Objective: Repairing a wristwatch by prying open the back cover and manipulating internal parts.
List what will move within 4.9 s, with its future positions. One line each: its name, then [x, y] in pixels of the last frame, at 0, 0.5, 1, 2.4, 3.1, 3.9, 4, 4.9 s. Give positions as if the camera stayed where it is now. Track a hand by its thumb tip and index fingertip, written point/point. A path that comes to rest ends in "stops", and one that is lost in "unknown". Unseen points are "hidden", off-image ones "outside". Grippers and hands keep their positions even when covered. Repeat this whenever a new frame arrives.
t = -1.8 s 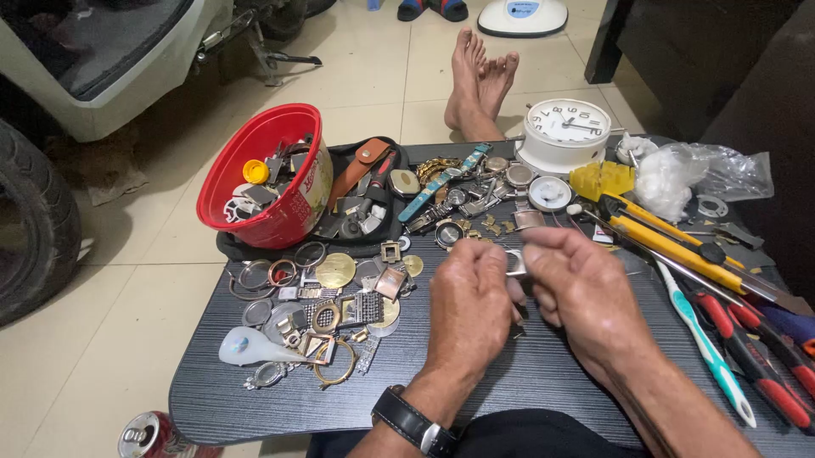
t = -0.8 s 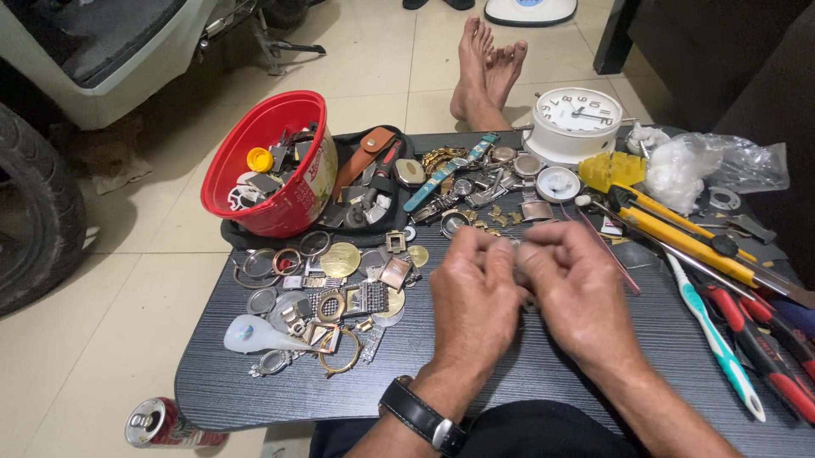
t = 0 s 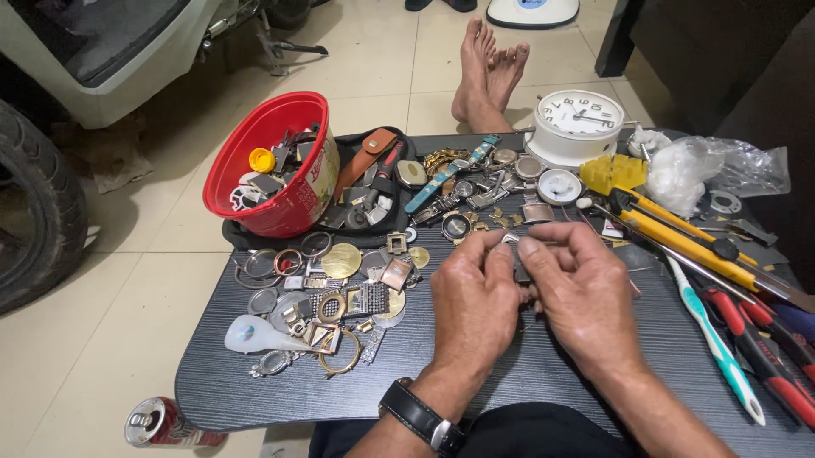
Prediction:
small silver rectangular watch case: [512, 244] [514, 246] [520, 254] [523, 272] [523, 270] [519, 258] [519, 261] [525, 272]
small grey sandpaper piece: [523, 252] [526, 242] [533, 241] hidden hidden [532, 247] [533, 248] [538, 245]
left hand: [496, 250]/[508, 241] [506, 251]/[515, 244] [498, 249]/[510, 243] [503, 250]/[521, 259] [510, 252]/[513, 258] [518, 266]/[507, 238] [514, 269]/[502, 236] [508, 261]/[510, 256]
right hand: [527, 243]/[533, 233] [532, 242]/[533, 237] [537, 235]/[543, 227] [526, 242]/[540, 231] [525, 247]/[528, 249] [533, 246]/[528, 248] [536, 250]/[527, 241] [531, 261]/[531, 243]

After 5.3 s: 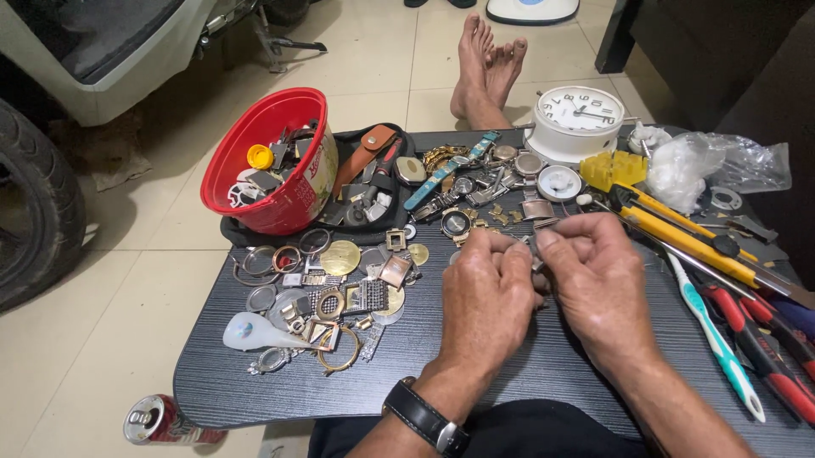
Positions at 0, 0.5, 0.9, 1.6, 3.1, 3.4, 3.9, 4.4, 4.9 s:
small silver rectangular watch case: [531, 254] [517, 245] [522, 249] [523, 246] [529, 256] [529, 259] [537, 262] [547, 265] [545, 250]
left hand: [523, 251]/[523, 260] [510, 254]/[519, 237] [517, 253]/[515, 237] [510, 249]/[504, 245] [515, 250]/[526, 256] [509, 251]/[518, 256] [514, 248]/[532, 254] stops
right hand: [544, 244]/[553, 230] [531, 259]/[532, 234] [541, 249]/[544, 231] [539, 253]/[536, 236] [546, 232]/[553, 227] [539, 237]/[551, 234] [536, 225]/[535, 221] [548, 222]/[541, 222] [552, 228]/[543, 228]

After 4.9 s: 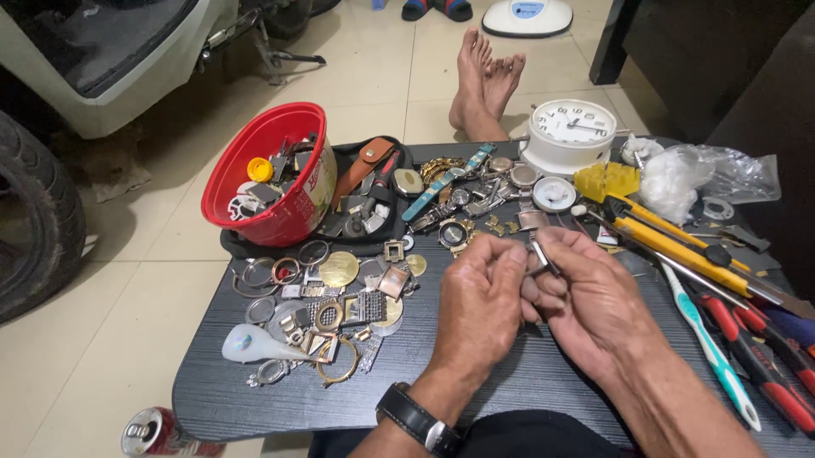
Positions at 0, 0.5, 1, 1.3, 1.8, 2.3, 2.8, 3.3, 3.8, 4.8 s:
small silver rectangular watch case: [537, 257] [526, 262] [533, 273] [529, 272] [517, 256] [513, 251] [523, 267] [526, 275] [528, 280] [533, 270]
small grey sandpaper piece: [545, 252] [535, 248] [536, 244] [533, 248] [528, 254] [528, 250] [528, 245] hidden hidden [534, 244]
left hand: [527, 256]/[527, 262] [519, 258]/[520, 262] [518, 262]/[523, 272] [510, 259]/[523, 269] [507, 254]/[506, 255] [502, 260]/[507, 252] [509, 258]/[514, 250] [516, 263]/[522, 258] [518, 265]/[521, 262] [523, 263]/[530, 270]
right hand: [544, 235]/[535, 235] [540, 245]/[535, 236] [539, 251]/[542, 233] [541, 246]/[556, 234] [528, 262]/[527, 251] [524, 268]/[526, 245] [530, 258]/[536, 238] [531, 263]/[532, 250] [532, 260]/[540, 233] [538, 245]/[539, 241]

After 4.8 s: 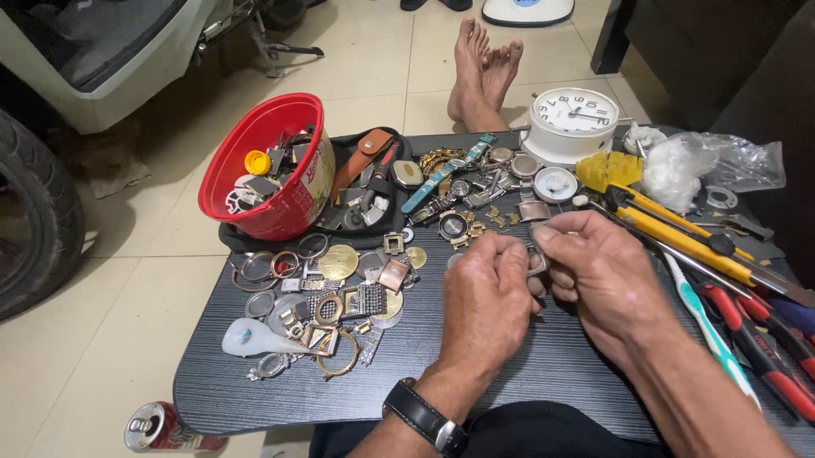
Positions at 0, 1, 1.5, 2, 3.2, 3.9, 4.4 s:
small silver rectangular watch case: [536, 261] [526, 264] [515, 242] [525, 255] [544, 264] [546, 271] [538, 265]
left hand: [527, 254]/[534, 261] [516, 249]/[518, 259] [504, 244]/[502, 242] [517, 252]/[523, 253] [531, 261]/[531, 268] [532, 266]/[533, 264] [524, 263]/[525, 265]
right hand: [542, 235]/[543, 231] [534, 266]/[539, 238] [527, 263]/[522, 248] [535, 244]/[541, 232] [562, 249]/[548, 232] [548, 240]/[543, 238] [554, 257]/[545, 235]

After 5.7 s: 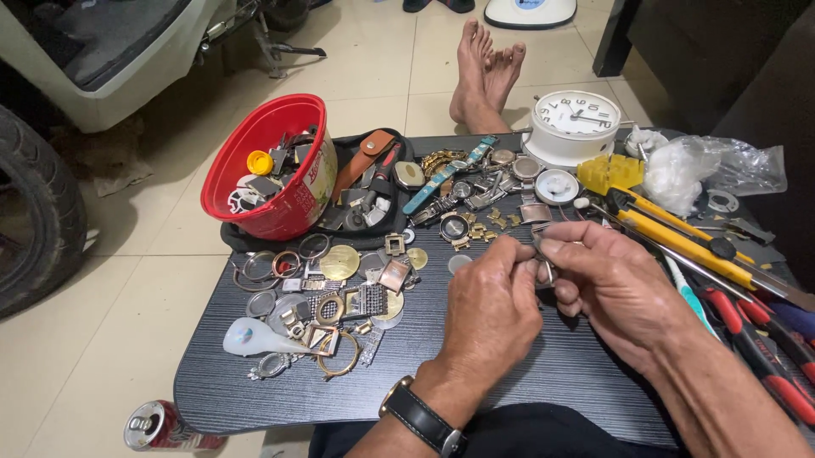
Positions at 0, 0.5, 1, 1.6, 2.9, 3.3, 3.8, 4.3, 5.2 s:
small grey sandpaper piece: [540, 242] [544, 238] [542, 241] [537, 258] [541, 236] stops
left hand: [530, 268]/[532, 268] [525, 260]/[531, 264] [523, 261]/[528, 265] [518, 262]/[522, 263] [521, 261]/[528, 257] [530, 264]/[532, 265] [531, 259]/[513, 236] [533, 267]/[539, 269] [534, 261]/[534, 269]
right hand: [553, 247]/[545, 235] [569, 242]/[547, 222] [553, 251]/[546, 242] [539, 265]/[533, 245] [549, 241]/[543, 239] [546, 249]/[542, 240] [548, 241]/[549, 227] [552, 238]/[551, 233] [554, 238]/[552, 228]

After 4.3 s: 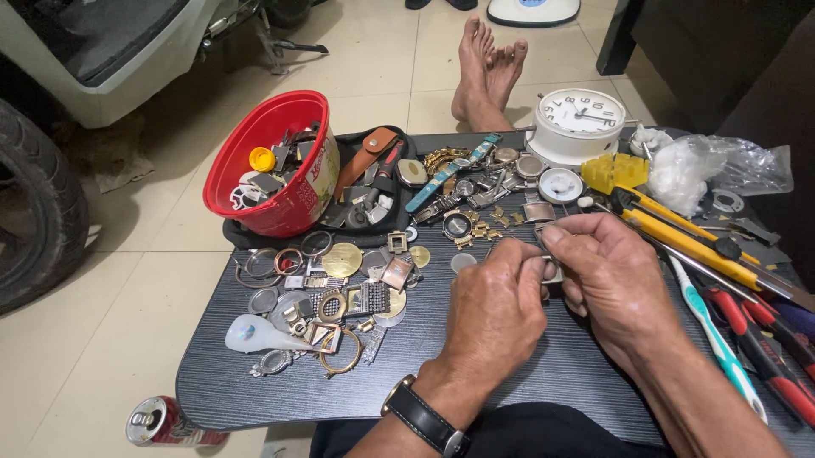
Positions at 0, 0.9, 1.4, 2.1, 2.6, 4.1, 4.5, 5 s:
small silver rectangular watch case: [553, 271] [552, 273] [527, 258] [523, 255] [519, 252] [525, 261] stops
small grey sandpaper piece: [545, 235] [543, 237] [545, 256] [531, 259] hidden [532, 261] stops
left hand: [535, 266]/[541, 268] [535, 260]/[536, 268] [511, 253]/[513, 256] [512, 251]/[511, 258] [521, 256]/[515, 256] [508, 253]/[514, 257] [506, 251]/[508, 255] [510, 250]/[509, 251]
right hand: [553, 237]/[553, 232] [556, 237]/[554, 227] [558, 259]/[550, 245] [530, 267]/[531, 253] [536, 266]/[528, 258] [535, 268]/[534, 249] [533, 276]/[533, 245] [531, 271]/[529, 261]

